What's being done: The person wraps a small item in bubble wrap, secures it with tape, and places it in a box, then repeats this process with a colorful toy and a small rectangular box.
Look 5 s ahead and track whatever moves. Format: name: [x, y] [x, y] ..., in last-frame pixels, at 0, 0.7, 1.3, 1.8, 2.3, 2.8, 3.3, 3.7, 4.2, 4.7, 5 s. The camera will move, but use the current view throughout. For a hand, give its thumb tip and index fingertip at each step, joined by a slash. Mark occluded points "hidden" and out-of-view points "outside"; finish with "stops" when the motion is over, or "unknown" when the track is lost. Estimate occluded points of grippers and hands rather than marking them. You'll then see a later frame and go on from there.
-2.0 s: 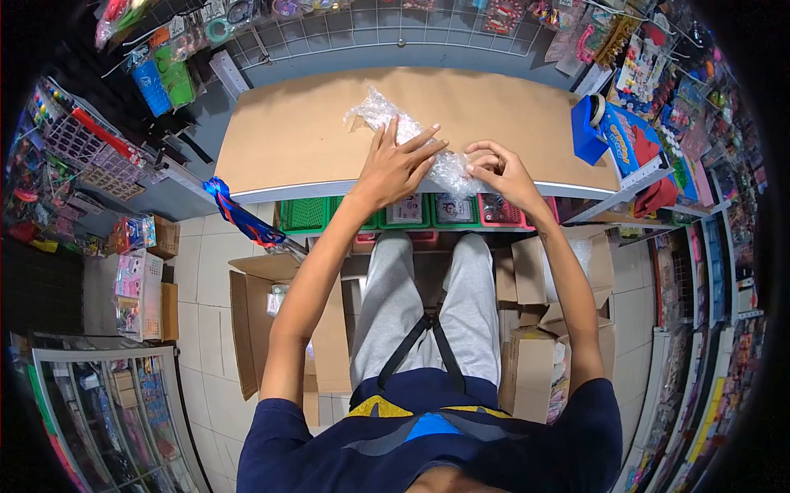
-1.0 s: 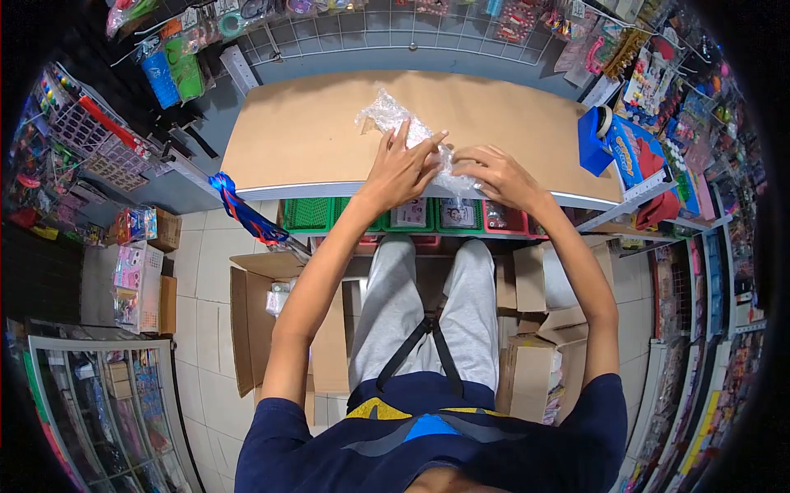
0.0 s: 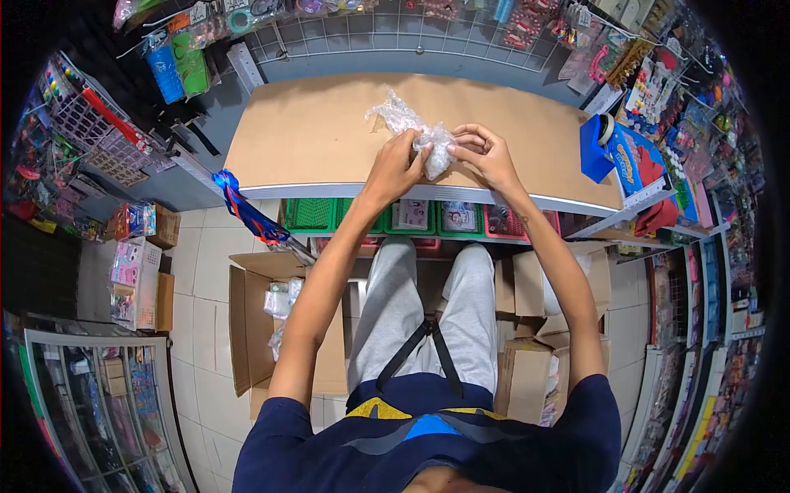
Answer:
bubble-wrapped colorful toy: [421, 138] [418, 139] [418, 138] [413, 131] [417, 137] [440, 154] [442, 154] [432, 157] [427, 155] [423, 145] [444, 144]
left hand: [430, 148]/[422, 134] [427, 140]/[420, 134] [407, 128]/[407, 117] [397, 115]/[390, 124] [387, 116]/[371, 91] [418, 157]/[413, 148] [414, 151]/[398, 153] [409, 157]/[420, 142] [412, 153]/[411, 144] [422, 135]/[407, 112] [451, 136]/[441, 113]
right hand: [451, 150]/[452, 134] [438, 143]/[437, 143] [429, 141]/[435, 135] [416, 162]/[430, 145] [441, 165]/[445, 147] [469, 174]/[470, 154] [468, 173]/[459, 146] [462, 175]/[442, 143] [442, 171]/[435, 147] [436, 167]/[436, 145] [440, 168]/[451, 122]

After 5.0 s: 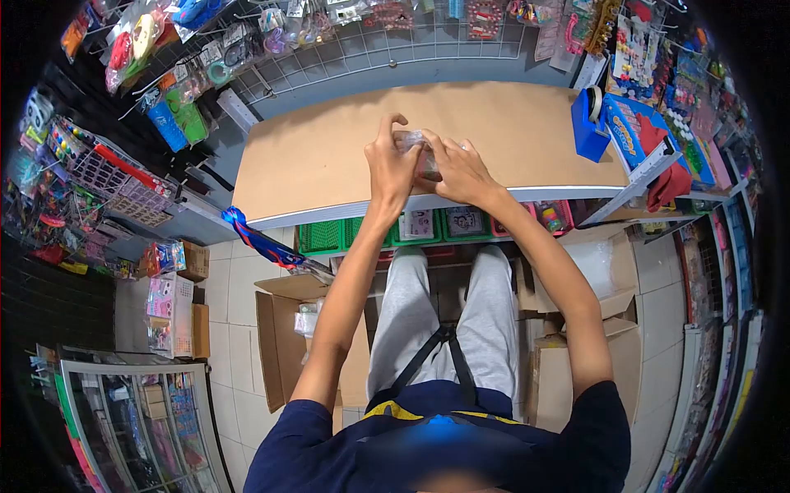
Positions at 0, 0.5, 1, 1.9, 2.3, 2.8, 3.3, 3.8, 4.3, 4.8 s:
bubble-wrapped colorful toy: [420, 153] [437, 153] [448, 162] [436, 162] stops
piece of clear tape: hidden hidden hidden hidden hidden hidden hidden hidden [600, 138] [581, 148]
left hand: [422, 144]/[407, 125] [447, 161]/[439, 140] [453, 165]/[444, 155] [434, 174]/[438, 160] [441, 180]/[443, 167] stops
right hand: [424, 177]/[425, 130] [431, 175]/[430, 120] [464, 151]/[455, 103] [455, 171]/[454, 168] [501, 140]/[503, 137] [603, 124]/[600, 131] [604, 123]/[608, 125] [596, 134]/[596, 138] [598, 140]/[602, 141] [581, 152]/[583, 148]

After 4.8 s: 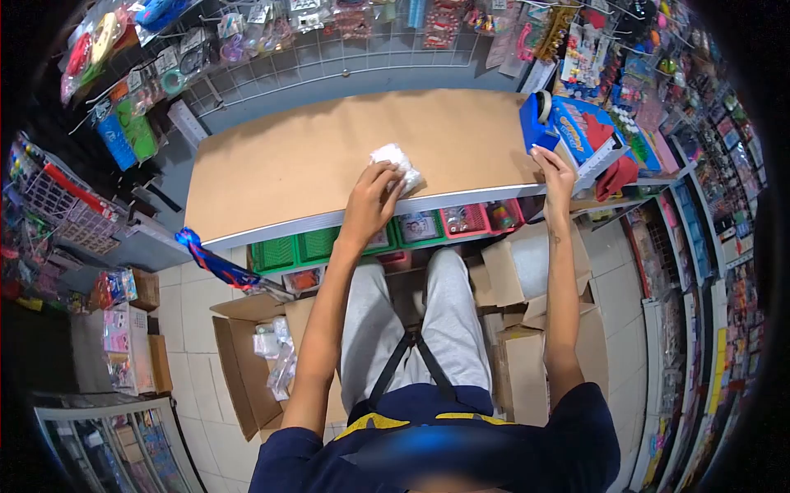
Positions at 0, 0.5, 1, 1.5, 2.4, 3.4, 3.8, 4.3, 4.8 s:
bubble-wrapped colorful toy: [396, 166] [396, 167] [396, 167] [392, 167] [395, 168] [362, 210] [338, 289] [299, 393] [282, 399]
piece of clear tape: [533, 149] [433, 157] [410, 162] [400, 171] hidden hidden hidden hidden hidden
left hand: [401, 184]/[400, 175] [400, 186]/[401, 168] [400, 184]/[389, 171] [400, 182]/[384, 170] [400, 184]/[389, 170] [331, 223]/[342, 207] [322, 295]/[328, 284] [293, 399]/[295, 399] [292, 411]/[296, 418]
right hand: [534, 153]/[534, 148] [436, 158]/[433, 150] [412, 164]/[409, 164] [403, 173]/[403, 168] [401, 167]/[420, 146] [383, 218]/[380, 183] [351, 291]/[342, 267] [396, 307]/[392, 299] [414, 315]/[410, 304]

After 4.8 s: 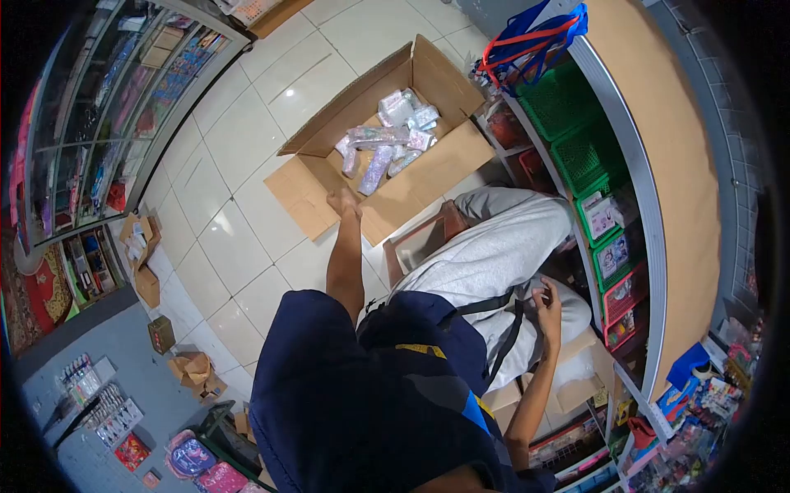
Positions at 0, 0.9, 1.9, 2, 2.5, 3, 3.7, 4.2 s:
bubble wrap sheet: hidden hidden [573, 368] [573, 368] [573, 368] [589, 386] [626, 357] [662, 309]
left hand: [344, 180]/[335, 186] [512, 179]/[517, 162] [649, 294]/[685, 290] [649, 294]/[686, 289] [649, 294]/[685, 290] [655, 308]/[685, 311] [629, 339]/[629, 335] [693, 294]/[688, 278]
right hand: [534, 292]/[541, 280] [579, 352]/[583, 351] [559, 358]/[565, 360] [559, 354]/[564, 357] [568, 368]/[566, 366] [582, 398]/[581, 394] [595, 365]/[612, 356] [654, 358]/[654, 351]

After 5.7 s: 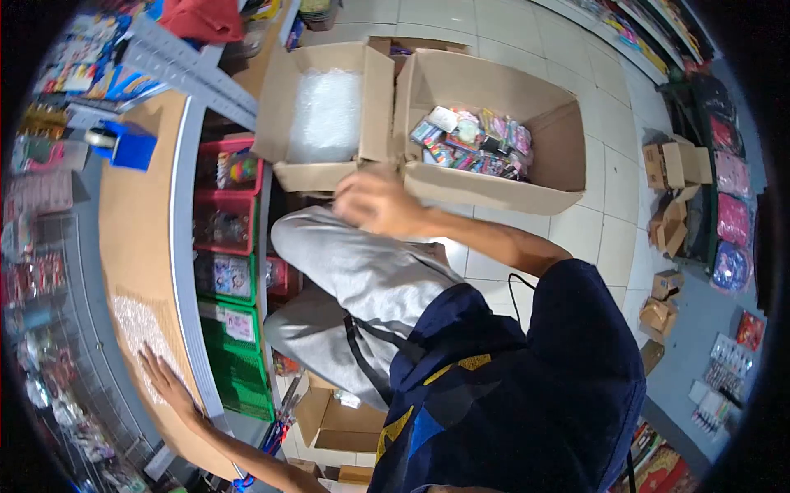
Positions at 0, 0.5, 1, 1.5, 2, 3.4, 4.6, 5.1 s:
bubble wrap sheet: [142, 343] [138, 336] [132, 338] [132, 337] [131, 335] [159, 360] [161, 371] [162, 371]
small rectangular box with white label: [426, 132] [426, 132] [426, 132] [426, 132] hidden [174, 280] [160, 354] [157, 372]
left hand: [158, 361]/[144, 346] [159, 362]/[144, 347] [154, 370]/[141, 358] [156, 364]/[141, 353] [161, 370]/[140, 357] [186, 396]/[161, 391] [190, 397]/[162, 396] [178, 386]/[147, 380]
right hand: [344, 214]/[346, 208] [488, 167]/[492, 172] [460, 148]/[459, 144] [423, 148]/[424, 143] [416, 136]/[437, 134] [161, 289]/[139, 253] [174, 347]/[139, 332] [134, 356]/[122, 329]

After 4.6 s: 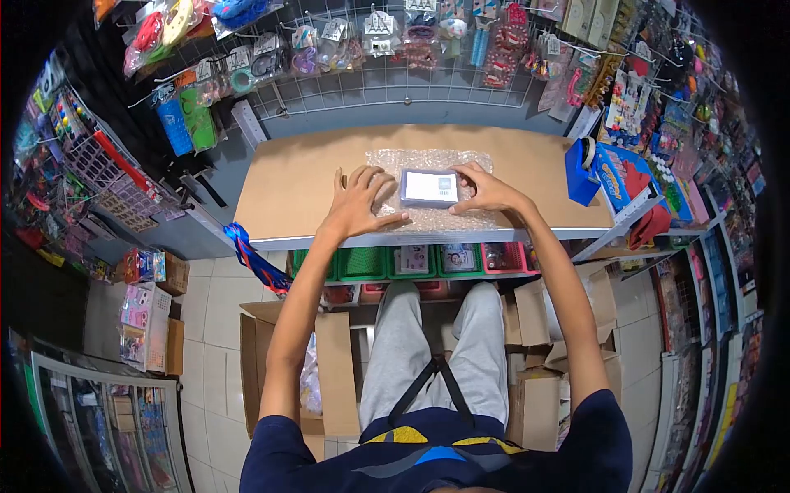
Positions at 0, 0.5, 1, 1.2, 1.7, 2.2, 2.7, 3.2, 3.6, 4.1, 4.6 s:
left hand: [406, 221]/[389, 178] [420, 210]/[414, 169] [423, 209]/[409, 147] [423, 209]/[411, 147] [419, 208]/[423, 185] [418, 188]/[421, 186] [412, 193]/[420, 184] [411, 194]/[421, 182] [415, 208]/[434, 194] [436, 223]/[441, 198] [432, 217]/[438, 195]
right hand: [454, 213]/[451, 170] [455, 169]/[458, 153] [435, 160]/[435, 152] [442, 174]/[440, 167] [441, 206]/[442, 193] [446, 195]/[447, 189] [443, 193]/[441, 184] [445, 199]/[446, 191] [444, 199]/[447, 194] [458, 214]/[455, 201] [450, 200]/[451, 197]

